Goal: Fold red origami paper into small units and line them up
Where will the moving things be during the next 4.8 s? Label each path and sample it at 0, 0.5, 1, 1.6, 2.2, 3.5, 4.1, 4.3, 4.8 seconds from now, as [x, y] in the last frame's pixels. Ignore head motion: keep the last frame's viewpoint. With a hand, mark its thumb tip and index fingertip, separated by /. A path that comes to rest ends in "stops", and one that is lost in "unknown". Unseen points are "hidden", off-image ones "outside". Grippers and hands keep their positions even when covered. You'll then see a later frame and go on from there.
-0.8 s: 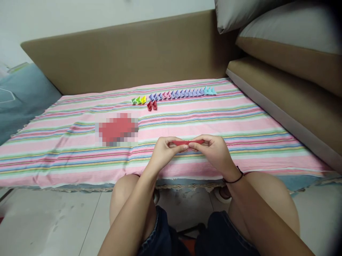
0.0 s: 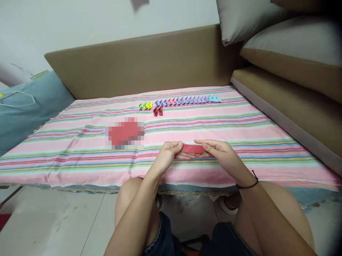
folded red origami unit: [193, 149] [193, 147] [195, 148] [193, 148] [190, 143] [192, 149] [192, 151] [189, 151] [189, 148]
left hand: [189, 142]/[192, 151] [197, 152]/[189, 145] [193, 145]/[194, 148] [191, 143]/[191, 147] [184, 137]/[184, 140] [189, 150]/[193, 139] [193, 154]/[195, 142] [188, 154]/[191, 141] [189, 148]/[189, 144]
right hand: [200, 144]/[194, 141] [195, 151]/[196, 148] [198, 150]/[201, 146] [197, 146]/[197, 146] [201, 141]/[197, 141] [194, 148]/[189, 147] stops

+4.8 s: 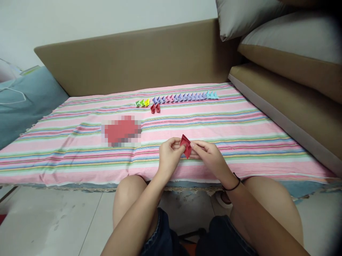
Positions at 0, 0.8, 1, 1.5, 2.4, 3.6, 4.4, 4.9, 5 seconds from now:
folded red origami unit: [186, 145] [186, 145] [185, 148] [187, 146] [191, 145] [195, 147] [198, 144] [188, 140] [188, 141]
left hand: [186, 145]/[186, 142] [186, 149]/[186, 143] [187, 153]/[185, 143] [186, 147]/[186, 145] [196, 148]/[193, 144] [194, 149]/[199, 145] [197, 148]/[194, 143] [191, 143]/[186, 142] [191, 142]/[186, 142]
right hand: [190, 144]/[184, 144] [190, 145]/[184, 145] [189, 146]/[183, 145] [190, 145]/[185, 146] [192, 146]/[190, 146] [195, 143]/[192, 143] [196, 141]/[195, 139] [190, 149]/[191, 140] [191, 147]/[192, 141]

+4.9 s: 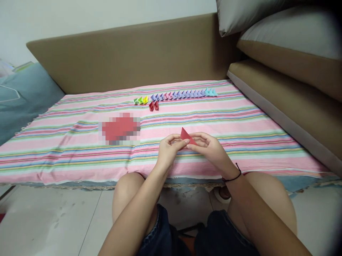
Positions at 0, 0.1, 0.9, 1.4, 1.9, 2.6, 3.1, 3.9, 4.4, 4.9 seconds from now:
folded red origami unit: [187, 137] [187, 138] [191, 140] [188, 142] [185, 143] [174, 146] [159, 139] [158, 107] stops
left hand: [190, 140]/[185, 139] [189, 139]/[185, 139] [193, 141]/[190, 141] [186, 144]/[188, 140] [186, 148]/[184, 144] [168, 143]/[172, 142] [152, 131]/[157, 127] [137, 129]/[139, 126] [142, 132]/[146, 131] [140, 133]/[145, 133]
right hand: [189, 145]/[189, 137] [189, 144]/[191, 138] [191, 142]/[193, 140] [191, 141]/[191, 138] [186, 148]/[186, 141] [180, 145]/[178, 145] [168, 139]/[166, 137] [159, 109]/[162, 112] [160, 109]/[161, 108] [160, 110]/[162, 108]

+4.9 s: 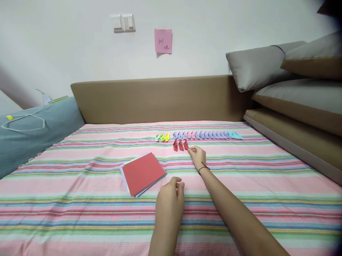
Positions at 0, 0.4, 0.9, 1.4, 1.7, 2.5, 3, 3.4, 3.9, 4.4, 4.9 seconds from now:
right hand: [187, 148]/[188, 146] [188, 148]/[189, 147] [185, 149]/[183, 147] [183, 151]/[179, 148] [182, 152]/[179, 153] [187, 150]/[187, 145] [185, 147]/[185, 151] [183, 148]/[184, 152] [186, 146]/[188, 145] stops

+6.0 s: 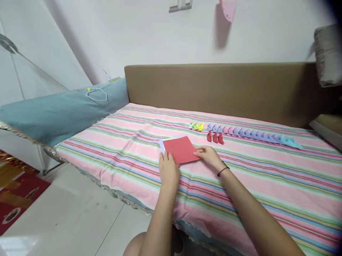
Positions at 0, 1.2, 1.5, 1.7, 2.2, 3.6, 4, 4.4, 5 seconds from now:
red square paper sheet: [181, 150] [184, 144] [185, 144] [184, 147] [192, 145] [190, 148] [188, 145] [188, 147] [187, 147]
stack of colored origami paper: [178, 151] [178, 147] [178, 147] [174, 150] [174, 152] [171, 151] [170, 150] [169, 149] [170, 152]
left hand: [176, 164]/[172, 153] [172, 144]/[173, 147] [173, 145]/[174, 147] [172, 149]/[172, 151] [169, 152]/[168, 157] [164, 155]/[161, 154] [165, 154]/[163, 153] [164, 153]/[162, 153] [165, 157]/[164, 155]
right hand: [193, 154]/[193, 152] [196, 155]/[194, 152] [196, 155]/[193, 152] [197, 152]/[195, 151] [203, 152]/[202, 149] [198, 152]/[197, 153] [198, 148]/[197, 148] [198, 148]/[198, 149] [195, 150]/[193, 147]

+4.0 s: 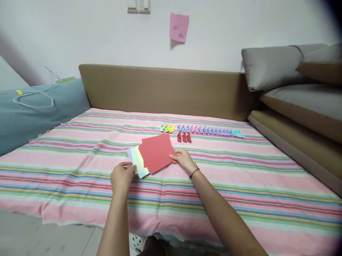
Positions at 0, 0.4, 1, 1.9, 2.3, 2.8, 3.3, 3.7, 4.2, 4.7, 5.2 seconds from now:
red square paper sheet: [159, 151] [158, 154] [157, 155] [158, 148] [189, 169] [243, 200] [244, 197] [246, 172] [243, 155] [249, 160] [251, 158]
stack of colored origami paper: [141, 161] [140, 159] [141, 163] [144, 158] [149, 156] stops
left hand: [134, 166]/[132, 165] [134, 166]/[131, 165] [134, 170]/[133, 168] [154, 172]/[138, 156] [165, 163]/[149, 149] [231, 218]/[228, 202] [238, 199]/[219, 177] [234, 168]/[238, 164] [233, 158]/[224, 148] [277, 175]/[251, 158] [265, 160]/[241, 148]
right hand: [169, 152]/[168, 153] [169, 153]/[169, 154] [165, 156]/[164, 153] [169, 150]/[169, 153] [206, 166]/[203, 163] [263, 229]/[252, 214] [265, 210]/[262, 212] [260, 189]/[252, 183] [262, 178]/[262, 179] [282, 181]/[278, 178] [271, 161]/[262, 162]

